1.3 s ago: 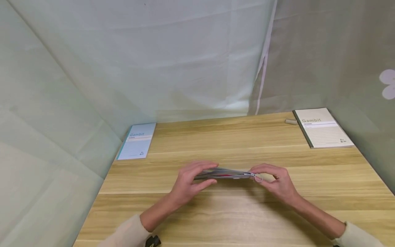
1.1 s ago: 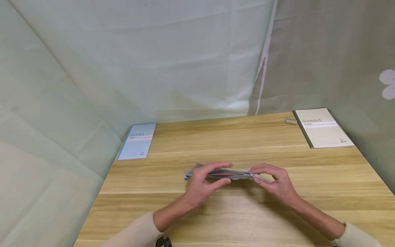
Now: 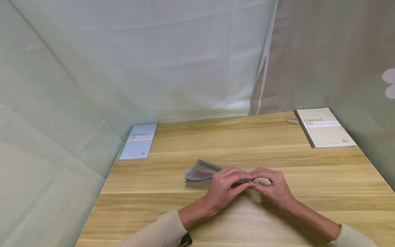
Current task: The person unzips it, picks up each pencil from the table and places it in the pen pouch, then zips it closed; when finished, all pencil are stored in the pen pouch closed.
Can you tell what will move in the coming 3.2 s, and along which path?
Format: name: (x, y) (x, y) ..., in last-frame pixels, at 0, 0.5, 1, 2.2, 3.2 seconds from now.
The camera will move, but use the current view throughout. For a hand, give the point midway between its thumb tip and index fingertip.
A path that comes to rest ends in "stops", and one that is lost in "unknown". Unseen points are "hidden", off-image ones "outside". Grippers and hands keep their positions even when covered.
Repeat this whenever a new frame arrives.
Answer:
gray mesh pen pouch: (219, 174) (220, 173) (220, 173) (226, 169) (226, 170)
left hand: (246, 182) (244, 178) (238, 175) (195, 163) (181, 169)
right hand: (242, 182) (242, 182) (243, 181) (254, 179) (256, 181)

